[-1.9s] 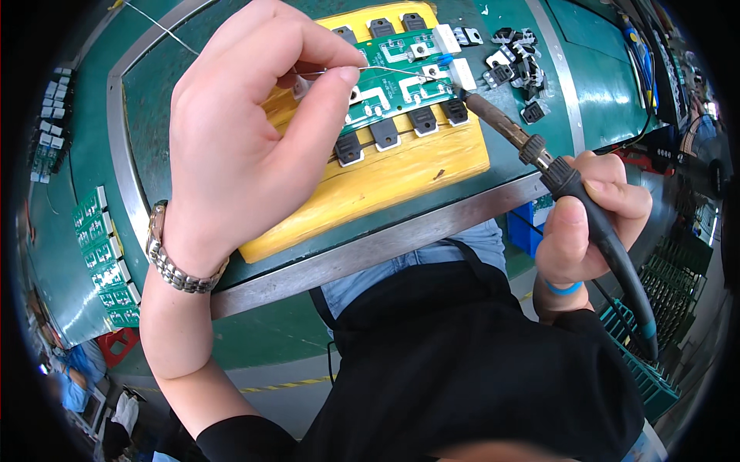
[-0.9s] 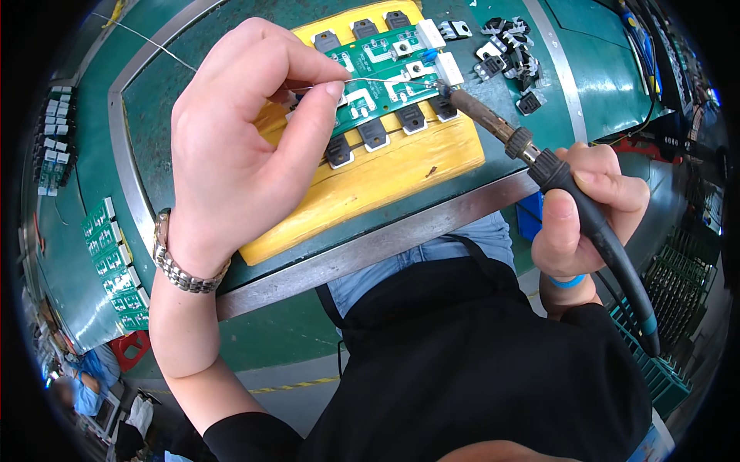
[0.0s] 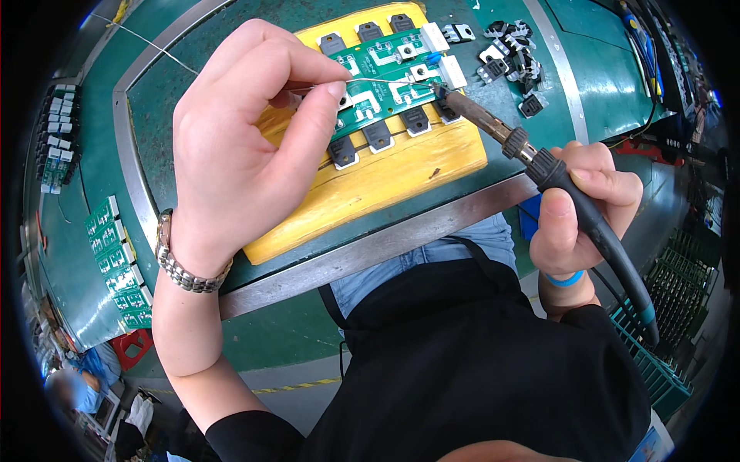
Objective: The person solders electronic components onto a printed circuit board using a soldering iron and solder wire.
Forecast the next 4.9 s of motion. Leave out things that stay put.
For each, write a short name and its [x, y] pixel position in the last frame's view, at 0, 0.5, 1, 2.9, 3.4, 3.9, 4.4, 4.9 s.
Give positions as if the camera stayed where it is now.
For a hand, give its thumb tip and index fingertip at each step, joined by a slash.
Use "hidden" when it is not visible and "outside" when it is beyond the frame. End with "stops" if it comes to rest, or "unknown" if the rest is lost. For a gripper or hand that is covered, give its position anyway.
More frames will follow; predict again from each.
soldering iron with black handle: [545, 169] [545, 168] [582, 171] hidden [540, 163] [551, 159] [562, 155] [522, 161]
thin silver solder wire: [351, 81] [356, 72] [311, 48] [336, 93] [330, 91] [341, 99] [304, 82] [307, 101]
left hand: [320, 87]/[331, 77] [321, 81]/[332, 71] [273, 66]/[283, 58] [304, 97]/[303, 92] [311, 99]/[305, 93] [310, 102]/[305, 99] [273, 83]/[272, 83] [286, 103]/[281, 98]
right hand: [533, 194]/[585, 174] [534, 191]/[585, 171] [579, 198]/[619, 171] unknown

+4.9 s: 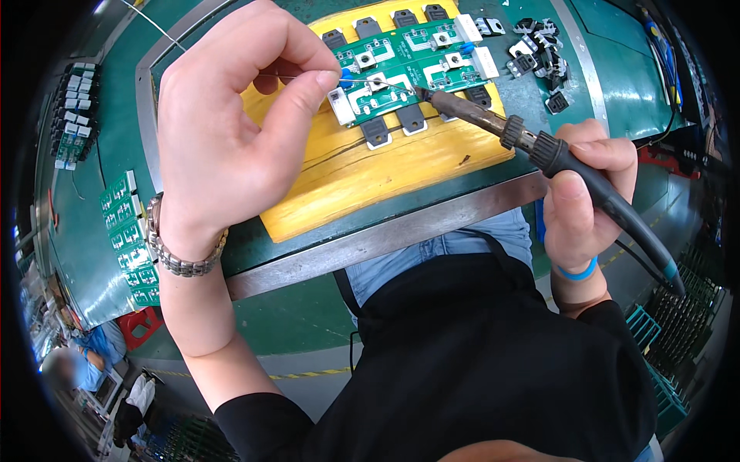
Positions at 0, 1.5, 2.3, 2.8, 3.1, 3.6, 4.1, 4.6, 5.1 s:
soldering iron with black handle: [549, 154] [542, 154] [561, 155] [535, 154] [532, 154] [558, 165] [520, 156] [525, 155] [511, 162]
thin silver solder wire: [343, 79] [350, 83] [347, 55] [356, 93] [365, 101] [334, 88] [339, 101] [343, 94] [345, 109]
left hand: [322, 80]/[317, 74] [331, 82]/[326, 77] [317, 63]/[316, 61] [346, 90]/[351, 92] [330, 90]/[337, 92] [311, 89]/[300, 87] [317, 101]/[315, 96] [319, 95]/[325, 93] [322, 107]/[328, 104]
right hand: [550, 182]/[581, 148] [541, 179]/[576, 149] [560, 183]/[591, 152] [535, 181]/[570, 149] [532, 181]/[566, 149] [562, 197]/[599, 156] [518, 182]/[557, 147] [523, 183]/[560, 147] [505, 193]/[551, 152]

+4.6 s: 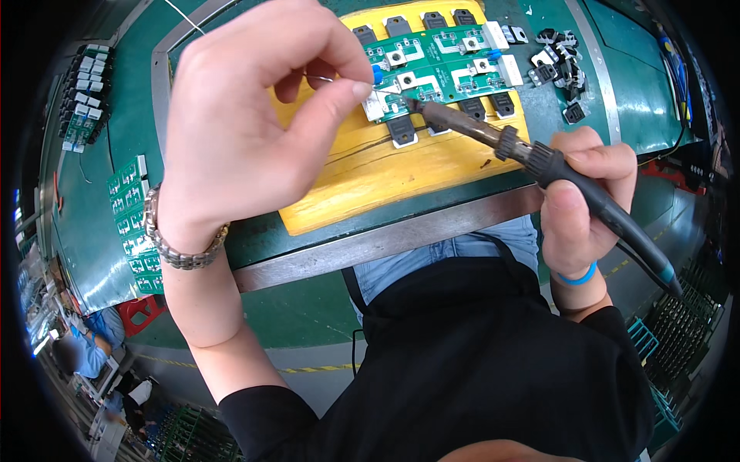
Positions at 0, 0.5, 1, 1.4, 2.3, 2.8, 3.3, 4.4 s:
soldering iron with black handle: [545, 163] [532, 168] [530, 169] [534, 174] [523, 170] [522, 169] [523, 169] [615, 126]
thin silver solder wire: [375, 90] [376, 105] [374, 50] [369, 100] [384, 112] [389, 111] [379, 95] [160, 69]
left hand: [350, 88]/[356, 87] [352, 101]/[360, 99] [357, 58]/[344, 54] [345, 93]/[342, 89] [330, 104]/[349, 103] [349, 109]/[375, 100] [346, 79]/[371, 75] [269, 18]/[307, 5]
right hand: [542, 189]/[578, 157] [524, 198]/[570, 161] [522, 200]/[569, 163] [524, 205]/[572, 167] [509, 203]/[562, 165] [509, 203]/[561, 165] [510, 202]/[564, 162] [590, 165]/[624, 146]

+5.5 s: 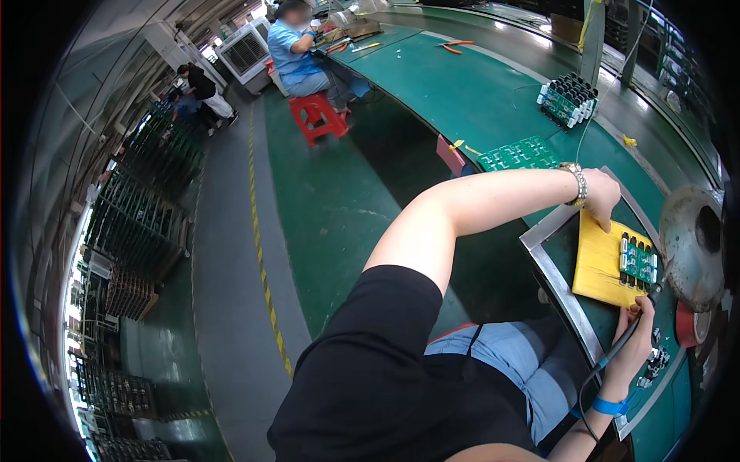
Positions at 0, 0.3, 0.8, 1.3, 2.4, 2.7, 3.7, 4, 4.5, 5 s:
soldering iron with black handle: [638, 318] [630, 343] [620, 338] [652, 362] [606, 377] [625, 380] [655, 380] stops
thin silver solder wire: [578, 159] [585, 165] [597, 176] [599, 153] [572, 364] [583, 360] [586, 289] [585, 290] [595, 301] [587, 277]
yellow taped support block: [613, 262] [607, 279] [603, 291] [629, 303] [623, 309] stops
green circuit board with black transistors: [638, 261] [633, 267] [622, 268] [628, 274] [621, 291] stops
left hand: [603, 234]/[596, 215] [584, 255]/[574, 233] [617, 213]/[626, 217] [587, 255]/[596, 242] [562, 359]/[564, 355] [563, 346]/[579, 346] [570, 295]/[596, 293] [571, 304]/[597, 302] [578, 310]/[606, 312] [573, 283]/[594, 282]
right hand: [629, 311]/[643, 296] [629, 322]/[643, 307] [575, 356]/[608, 342] [612, 366]/[641, 362] [566, 376]/[580, 376] [587, 371]/[600, 379] [628, 373]/[647, 379] stops

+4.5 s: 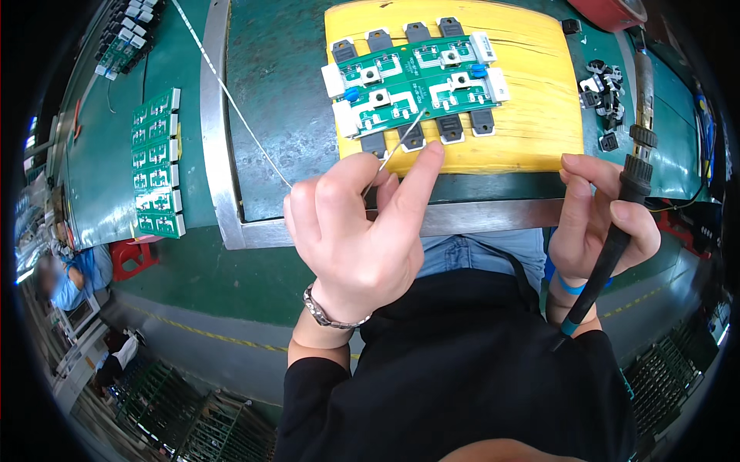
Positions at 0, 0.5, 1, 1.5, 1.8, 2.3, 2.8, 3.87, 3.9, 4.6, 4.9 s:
soldering iron with black handle: [636, 177] [636, 179] [619, 169] [564, 147] [568, 150] [571, 153] [559, 129] [564, 194] [574, 191] [630, 193] [609, 212]
thin silver solder wire: [390, 157] [329, 163] [338, 160] [404, 159] [403, 160] [395, 173] [384, 186] [389, 264] [375, 249] [292, 157] [322, 156]
left hand: [382, 195]/[426, 151] [324, 197]/[345, 156] [336, 206]/[350, 157] [387, 181]/[453, 143] [387, 183]/[453, 145] [387, 187]/[442, 146] [347, 215]/[314, 201] [367, 256]/[359, 250] [354, 249]/[345, 243] [283, 166]/[270, 155] [313, 168]/[304, 154]
right hand: [571, 178]/[615, 197] [573, 180]/[616, 200] [560, 177]/[593, 193] [499, 188]/[509, 191] [503, 183]/[515, 190] [508, 178]/[520, 190] [514, 160]/[536, 170] [509, 220]/[526, 237] [518, 217]/[539, 224] [644, 236]/[656, 180] [614, 247]/[645, 210]

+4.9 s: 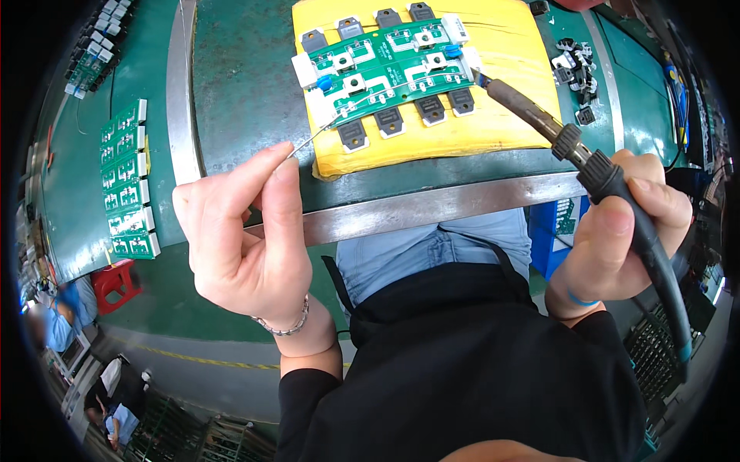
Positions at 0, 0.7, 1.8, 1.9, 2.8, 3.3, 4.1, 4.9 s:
soldering iron with black handle: [600, 177] [570, 167] [579, 175] [575, 172] [587, 169] [574, 162] stops
thin silver solder wire: [296, 150] [324, 143] [332, 141] [330, 141] [315, 148] [320, 147] [318, 145] [300, 147]
left hand: [288, 165]/[277, 148] [305, 156]/[298, 142] [307, 153]/[300, 135] [309, 153]/[302, 134] [293, 156]/[287, 142] [300, 156]/[295, 141] [295, 155]/[292, 141] [291, 158]/[282, 140]
right hand: [611, 210]/[635, 170] [568, 194]/[610, 177] [575, 204]/[615, 186] [570, 202]/[612, 182] [573, 199]/[630, 173] [564, 187]/[615, 168] stops

